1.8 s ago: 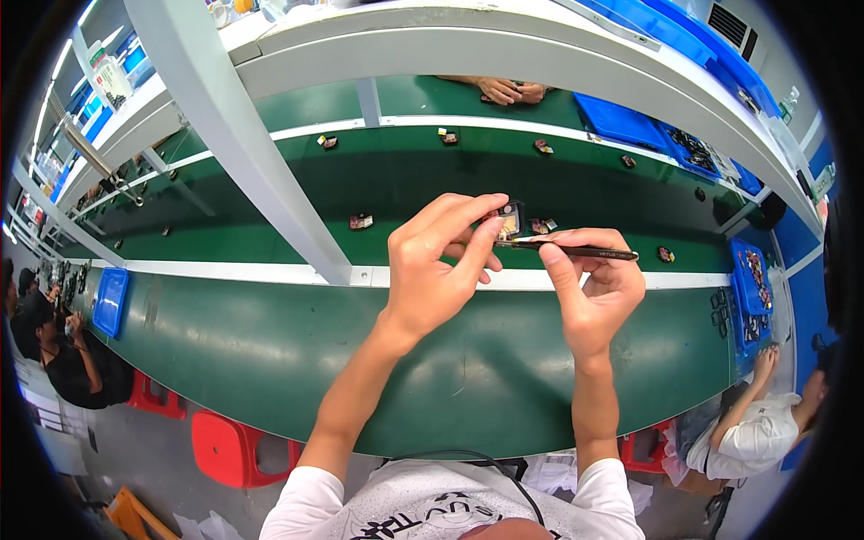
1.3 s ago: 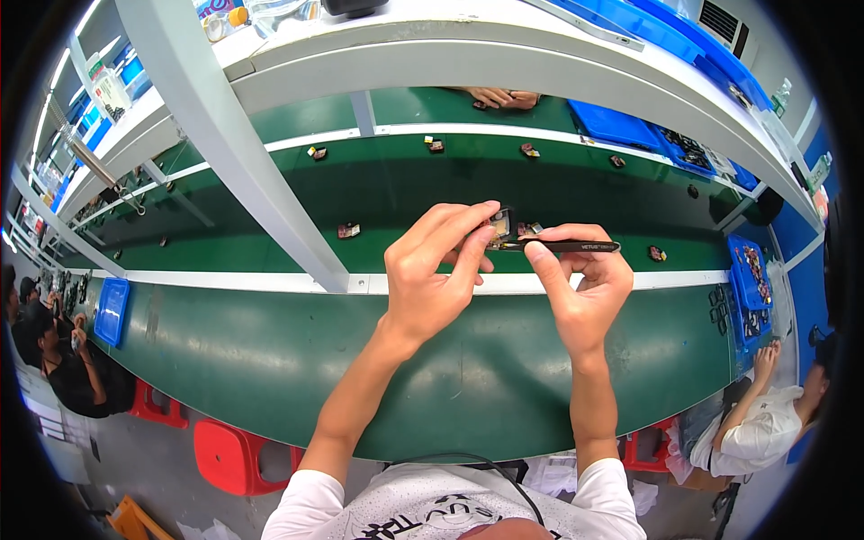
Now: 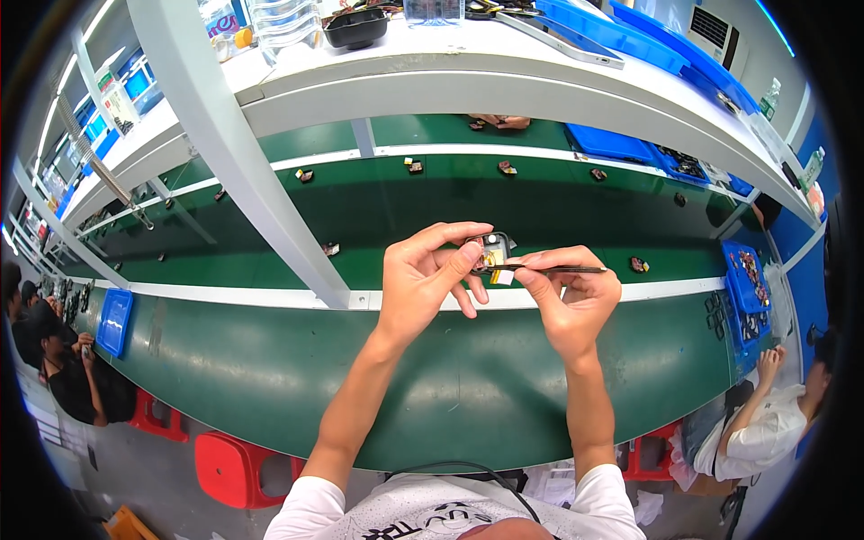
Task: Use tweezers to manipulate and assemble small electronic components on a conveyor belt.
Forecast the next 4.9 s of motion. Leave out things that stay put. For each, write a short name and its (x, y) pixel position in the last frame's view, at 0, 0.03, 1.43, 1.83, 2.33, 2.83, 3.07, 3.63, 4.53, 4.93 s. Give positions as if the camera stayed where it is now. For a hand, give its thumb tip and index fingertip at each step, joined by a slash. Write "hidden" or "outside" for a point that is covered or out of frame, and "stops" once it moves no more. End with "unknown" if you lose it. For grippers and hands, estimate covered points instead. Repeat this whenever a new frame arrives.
black tweezers: (551, 269) (550, 269) (536, 283) (535, 285) (531, 287) (530, 289) (532, 291) (529, 279) (577, 277) (583, 290)
small black electronic module with battery: (494, 254) (493, 254) (487, 262) (485, 262) (483, 264) (483, 265) (485, 265) (475, 253) (488, 279) (488, 279)
left hand: (475, 242)/(488, 227) (475, 242)/(488, 226) (474, 249)/(487, 235) (471, 250)/(485, 236) (470, 251)/(483, 237) (470, 250)/(483, 236) (474, 253)/(485, 236) (461, 245)/(464, 231) (412, 240)/(407, 237) (414, 240)/(408, 237)
right hand: (518, 268)/(530, 260) (518, 268)/(530, 261) (510, 281)/(518, 278) (506, 283)/(517, 276) (505, 284)/(515, 279) (503, 285)/(514, 284) (507, 284)/(515, 284) (505, 273)/(510, 270) (550, 272)/(571, 266) (553, 289)/(573, 276)

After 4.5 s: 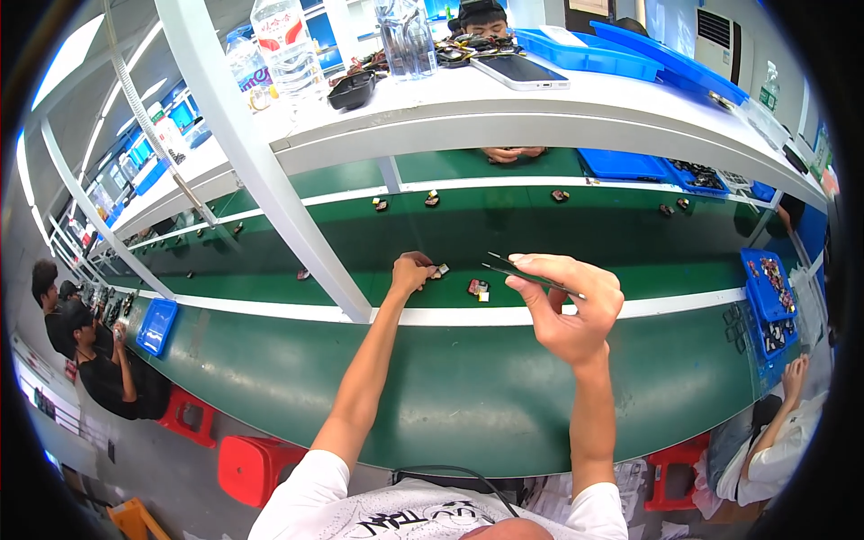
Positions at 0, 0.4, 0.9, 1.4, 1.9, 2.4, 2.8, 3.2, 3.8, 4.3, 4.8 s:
black tweezers: (535, 278) (538, 288) (505, 288) (502, 285) (511, 274) (513, 275) (508, 290) (502, 292) (499, 298) (494, 301) (491, 306)
small black electronic module with battery: (436, 271) (438, 272) (458, 273) (454, 268) (461, 271) (467, 277) (465, 283) (463, 282) (462, 284) (459, 275) (460, 277)
left hand: (433, 267)/(430, 264) (431, 265)/(427, 263) (446, 267)/(444, 259) (438, 264)/(438, 253) (445, 267)/(445, 256) (452, 271)/(456, 262) (448, 271)/(459, 270) (447, 271)/(457, 266) (448, 274)/(456, 266) (444, 268)/(448, 261) (445, 269)/(449, 263)
right hand: (513, 275)/(525, 267) (513, 288)/(525, 274) (477, 292)/(485, 286) (479, 286)/(485, 278) (486, 279)/(493, 271) (491, 283)/(496, 276) (482, 291)/(490, 285) (478, 293)/(484, 288) (477, 297)/(482, 293) (472, 299)/(478, 295) (471, 301)/(470, 299)

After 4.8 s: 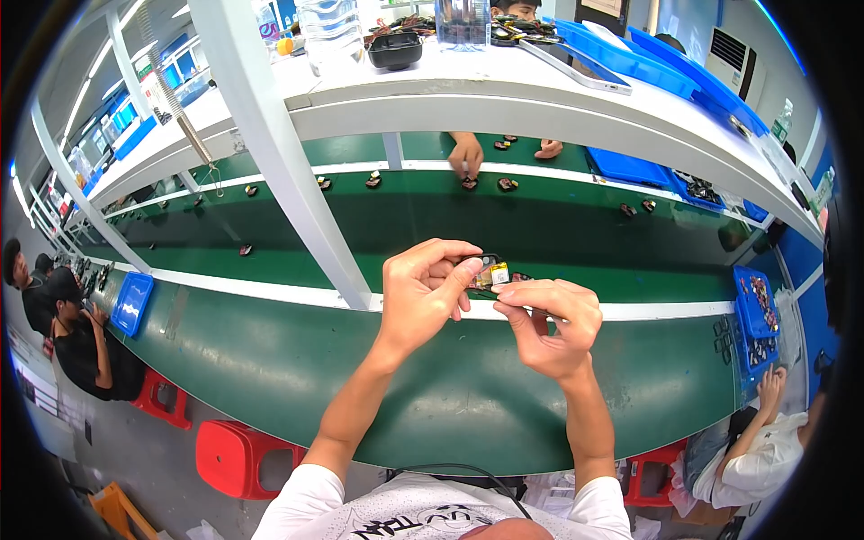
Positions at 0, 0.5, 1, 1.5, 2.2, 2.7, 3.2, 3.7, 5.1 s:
black tweezers: (529, 308) (527, 322) (537, 326) (532, 324) (526, 319) (521, 322) (539, 303) (568, 300) (541, 270)
small black electronic module with battery: (490, 273) (489, 273) (493, 272) (489, 271) (484, 268) (484, 269) (460, 249) (406, 250) (358, 254)
small black electronic module with battery: (520, 277) (520, 277) (520, 277) (520, 277) (520, 277) (520, 277) (520, 277) (520, 277) (485, 259)
left hand: (475, 262)/(478, 256) (474, 266)/(477, 252) (477, 264)/(480, 253) (478, 264)/(479, 253) (483, 271)/(480, 251) (480, 268)/(477, 256) (454, 246)/(452, 238) (402, 240)/(388, 241) (474, 254)/(475, 237)
right hand: (505, 300)/(510, 299) (503, 304)/(503, 305) (513, 299)/(504, 306) (511, 297)/(504, 305) (507, 297)/(500, 302) (508, 297)/(498, 303) (508, 287)/(514, 287) (542, 287)/(555, 284) (518, 271)/(524, 268)

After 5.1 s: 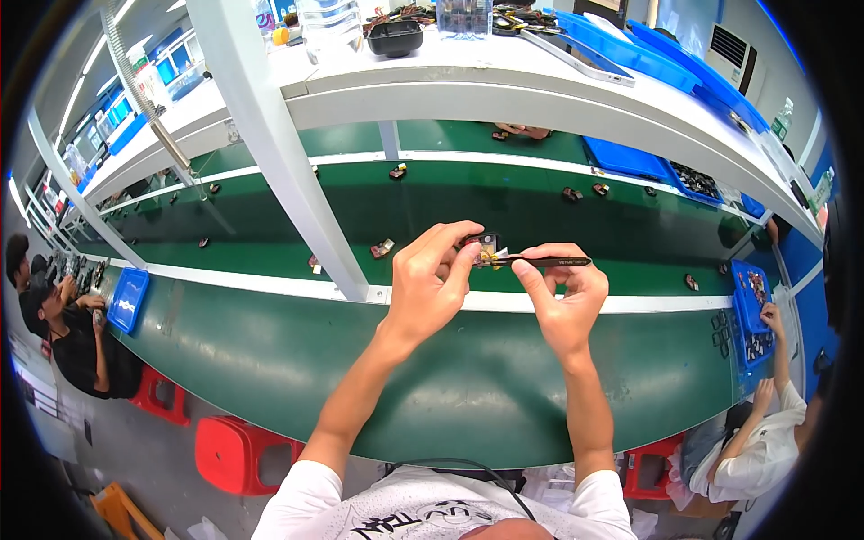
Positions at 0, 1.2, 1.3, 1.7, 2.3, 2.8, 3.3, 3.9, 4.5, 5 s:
black tweezers: (543, 262) (546, 255) (547, 255) (548, 263) (542, 280) (543, 277) (541, 276) (541, 275) (541, 275) (533, 276)
left hand: (474, 246)/(476, 229) (483, 252)/(489, 235) (482, 253)/(488, 235) (479, 252)/(490, 247) (477, 250)/(488, 242) (477, 251)/(486, 236) (476, 248)/(483, 232) stops

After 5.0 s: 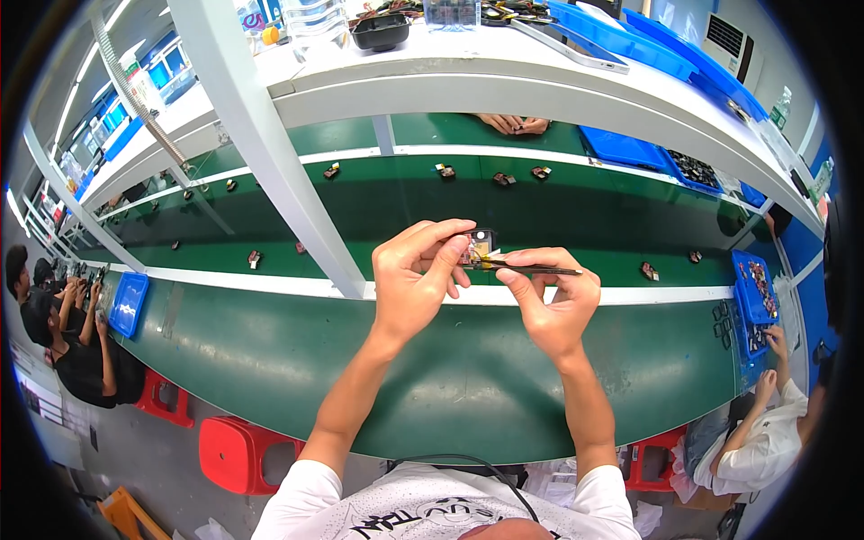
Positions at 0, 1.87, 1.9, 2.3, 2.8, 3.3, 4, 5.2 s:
black tweezers: (529, 269) (524, 296) (524, 296) (526, 300) (526, 294) (532, 298) (522, 329) (531, 318)
small black electronic module with battery: (478, 247) (479, 262) (479, 262) (475, 259) (481, 263) stops
left hand: (463, 237)/(471, 224) (463, 248)/(475, 235) (462, 247)/(474, 234) (460, 243)/(472, 231) (465, 248)/(477, 236) (466, 249)/(478, 237) (464, 252)/(475, 240) (479, 264)/(481, 236)
right hand: (503, 268)/(511, 258) (501, 285)/(507, 287) (502, 285)/(508, 288) (500, 288)/(508, 288) (498, 286)/(508, 284) (502, 288)/(513, 289) (511, 310)/(502, 311) (513, 302)/(509, 303)

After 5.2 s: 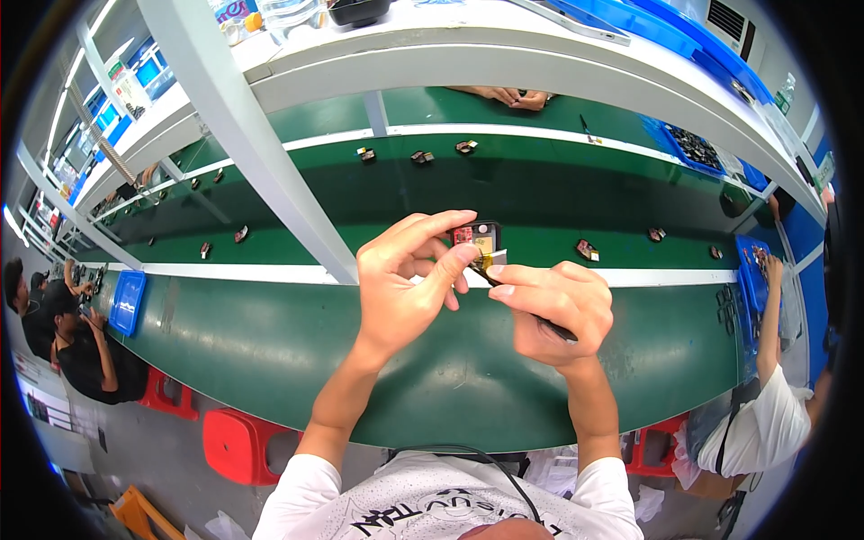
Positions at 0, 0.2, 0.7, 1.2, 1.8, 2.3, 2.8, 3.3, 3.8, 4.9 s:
black tweezers: (527, 305) (501, 299) (692, 246) (699, 257) (675, 253) (541, 239) (541, 237) (549, 231) (551, 234) (544, 247)
small black electronic module with battery: (479, 243) (465, 230) (417, 233) (377, 235) stops
small black electronic module with battery: (587, 250) (587, 250) (587, 250) (587, 250) (552, 244) (485, 232) (473, 223) (491, 229) (502, 235) (483, 241)
left hand: (470, 248)/(472, 218) (454, 233)/(455, 206) (414, 230)/(411, 225) (540, 235)/(541, 228) (528, 235)/(526, 232) (458, 217)/(459, 199) (466, 219)/(467, 201) (476, 225)/(477, 206) (476, 226)/(483, 211) (470, 229)/(478, 214)
right hand: (508, 287)/(502, 289) (501, 291)/(488, 271) (670, 229)/(698, 228) (678, 247)/(708, 245) (651, 243)/(679, 235) (510, 240)/(520, 237) (515, 237)/(525, 230) (522, 233)/(529, 225) (520, 240)/(528, 229) (514, 248)/(524, 242)

